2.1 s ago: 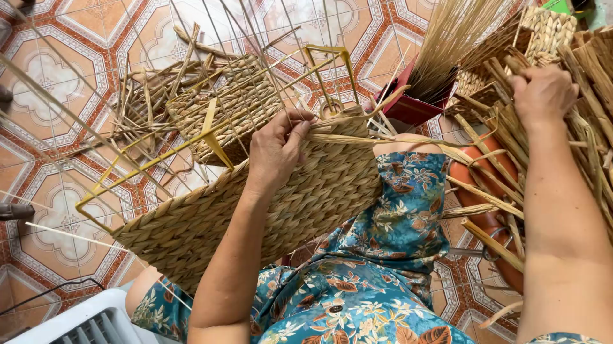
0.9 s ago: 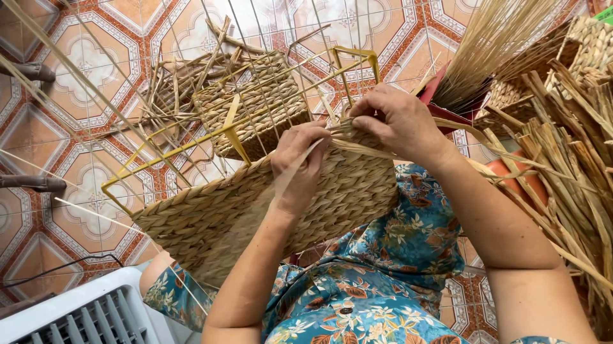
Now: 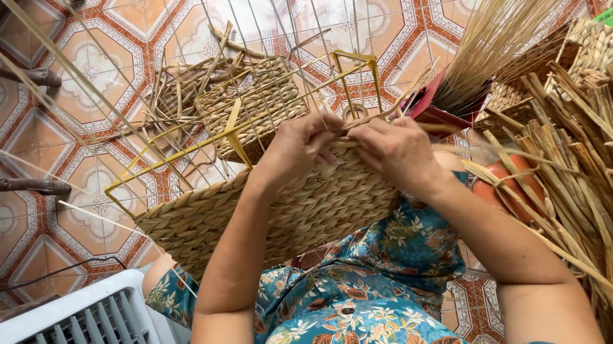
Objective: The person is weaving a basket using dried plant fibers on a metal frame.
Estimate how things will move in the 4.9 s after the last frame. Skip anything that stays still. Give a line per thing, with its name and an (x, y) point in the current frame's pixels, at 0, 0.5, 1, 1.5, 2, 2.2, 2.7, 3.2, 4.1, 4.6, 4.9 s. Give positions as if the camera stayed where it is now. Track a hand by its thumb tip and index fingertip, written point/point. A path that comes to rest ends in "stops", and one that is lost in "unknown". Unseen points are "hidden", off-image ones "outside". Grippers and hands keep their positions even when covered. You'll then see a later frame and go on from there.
woven basket on yellow metal frame: (273, 208) (266, 200) (266, 199) (271, 197) (269, 196) stops
dried plant fiber strand: (441, 128) (450, 120) (406, 130) (390, 115) (479, 109) (502, 78) (460, 76) (482, 77) (511, 91) (385, 31) (390, 39)
left hand: (333, 133)/(341, 128) (333, 128)/(333, 125) (347, 120)/(344, 122) (331, 113)/(330, 99) (349, 111)/(353, 115) (370, 119)/(364, 115) (357, 117)/(355, 112) (371, 115)/(378, 100) (386, 123)/(377, 113) (364, 111)/(356, 104) (365, 109)/(358, 89)
right hand: (355, 151)/(354, 133) (354, 109)/(358, 101) (397, 102)/(380, 103) (405, 116)/(405, 109) (397, 138)/(401, 125) (394, 108)/(389, 98) (386, 78)/(383, 82) (393, 115)/(399, 81) (396, 82)/(403, 75) (382, 80)/(376, 87) (378, 117)/(386, 129)

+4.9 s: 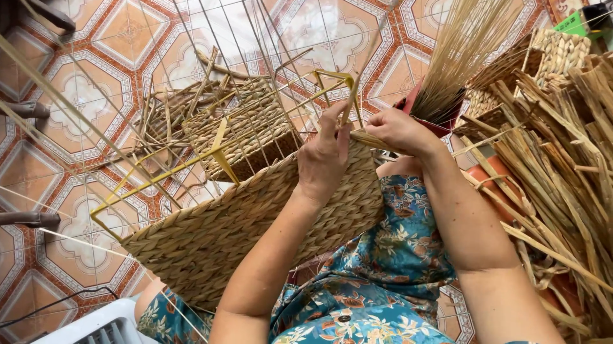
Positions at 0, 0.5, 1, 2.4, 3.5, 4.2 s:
dried plant fiber strand: (366, 59) (333, 57) (291, 52) (335, 41) (372, 53) (400, 60)
left hand: (347, 125)/(339, 106) (348, 119)/(339, 122) (343, 111)/(348, 110) (357, 115)/(360, 111) (341, 106)/(334, 108) (352, 110)/(342, 109)
right hand: (363, 130)/(371, 141) (358, 110)/(345, 94) (373, 96)/(356, 93) (373, 114)/(369, 106) (365, 123)/(358, 87) (362, 124)/(360, 101)

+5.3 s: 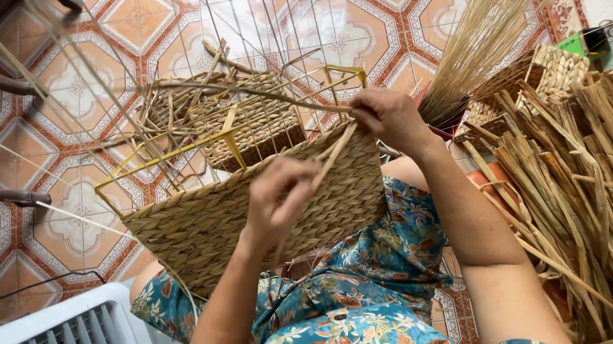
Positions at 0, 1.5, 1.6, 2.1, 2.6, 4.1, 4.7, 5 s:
woven basket on yellow metal frame: (257, 201) (271, 193) (274, 192) (258, 189) (257, 192) (253, 196) stops
dried plant fiber strand: (254, 93) (327, 183) (327, 183) (327, 183) (327, 183) hidden hidden hidden
dried plant fiber strand: hidden hidden (543, 107) (343, 174) hidden (243, 200) (257, 116) (261, 153)
left hand: (305, 181)/(315, 172) (156, 182)/(153, 173) (146, 181)/(144, 173) (336, 176)/(348, 158) unknown
right hand: (353, 113)/(353, 108) (536, 114)/(547, 111) (543, 114)/(551, 109) (361, 184)/(356, 183) (367, 102)/(363, 90) (362, 97)/(358, 95) (342, 112)/(342, 106) (345, 104)/(342, 102)

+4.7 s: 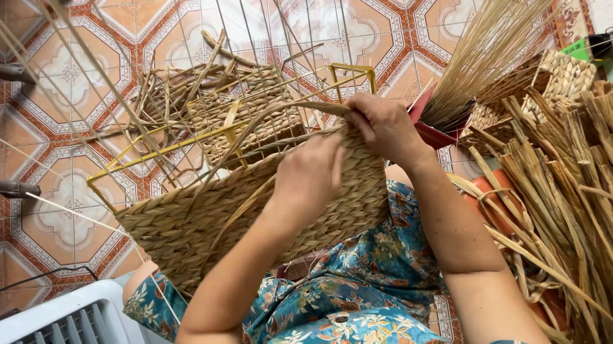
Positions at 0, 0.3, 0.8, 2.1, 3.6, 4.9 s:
dried plant fiber strand: (263, 115) (266, 153) (298, 170) (311, 133) (262, 113) (219, 165)
left hand: (345, 148)/(342, 142) (337, 104)/(343, 110) (345, 106)/(340, 110) (309, 138)/(298, 138) (314, 107)/(323, 94) outside
right hand: (350, 115)/(350, 109) (353, 106)/(350, 105) (352, 104)/(351, 107) (346, 110)/(349, 105) (339, 114)/(338, 103) (323, 119)/(322, 115)

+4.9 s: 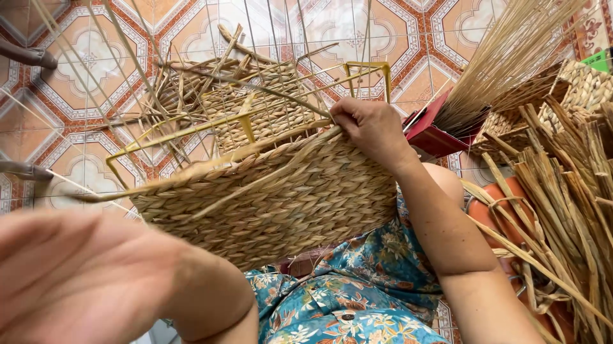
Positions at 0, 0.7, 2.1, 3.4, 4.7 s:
dried plant fiber strand: (230, 158) (226, 167) (203, 166) (196, 169) (198, 175)
left hand: (9, 301)/outside (333, 135)/(328, 122) (318, 129)/(314, 108) (326, 68)/(308, 65) (311, 88)/(308, 95)
right hand: (335, 116)/(334, 112) (341, 106)/(342, 97) (324, 125)/(326, 119) (320, 115)/(324, 109) (328, 87)/(323, 85)

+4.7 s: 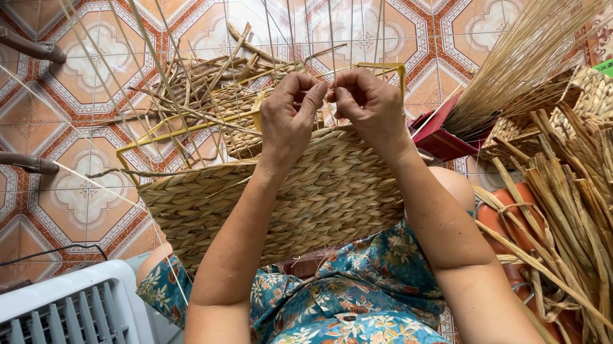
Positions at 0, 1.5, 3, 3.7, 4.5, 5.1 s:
woven basket on yellow metal frame: (276, 186) (275, 190) (289, 198) stops
dried plant fiber strand: (206, 168) (206, 168) (206, 168) (219, 184) (328, 71) (207, 109)
left hand: (324, 88)/(321, 94) (157, 210)/(159, 201) (353, 188)/(346, 153) (319, 151)/(318, 146) (332, 123)/(336, 123) (310, 157)/(299, 137)
right hand: (341, 87)/(336, 84) (399, 93)/(386, 90) (411, 104)/(397, 106) (340, 150)/(335, 133) (348, 131)/(343, 127) (333, 143)/(326, 132)

